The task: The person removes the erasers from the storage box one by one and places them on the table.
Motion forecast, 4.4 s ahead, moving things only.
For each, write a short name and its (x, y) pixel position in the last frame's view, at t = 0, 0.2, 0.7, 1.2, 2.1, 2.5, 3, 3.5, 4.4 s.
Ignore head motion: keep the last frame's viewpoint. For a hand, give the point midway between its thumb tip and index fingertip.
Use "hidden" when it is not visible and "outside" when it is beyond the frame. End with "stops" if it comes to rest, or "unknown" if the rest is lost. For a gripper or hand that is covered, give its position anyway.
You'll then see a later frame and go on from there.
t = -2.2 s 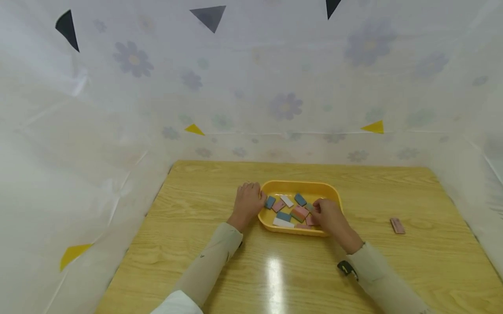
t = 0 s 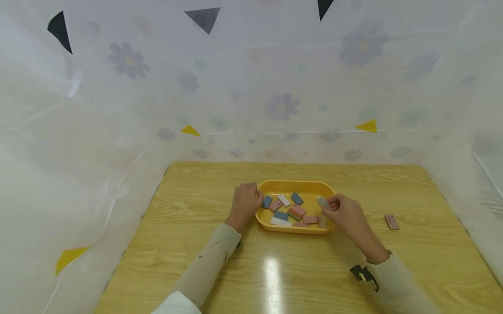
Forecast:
gray-green eraser: (323, 202) (335, 205) (379, 211) (403, 217) stops
right hand: (328, 207) (340, 208) (384, 215) (408, 222) (408, 222) (407, 222) (387, 207) (338, 205) (311, 210)

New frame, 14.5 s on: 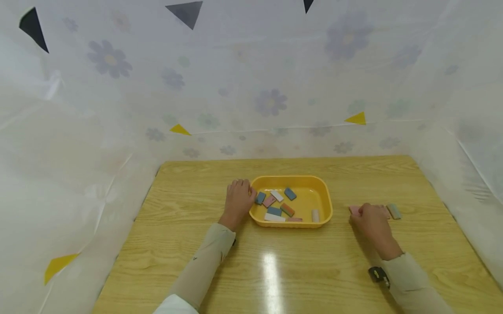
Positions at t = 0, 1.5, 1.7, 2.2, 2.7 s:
right hand: (359, 215) (319, 203) (311, 206) (297, 209) (289, 212)

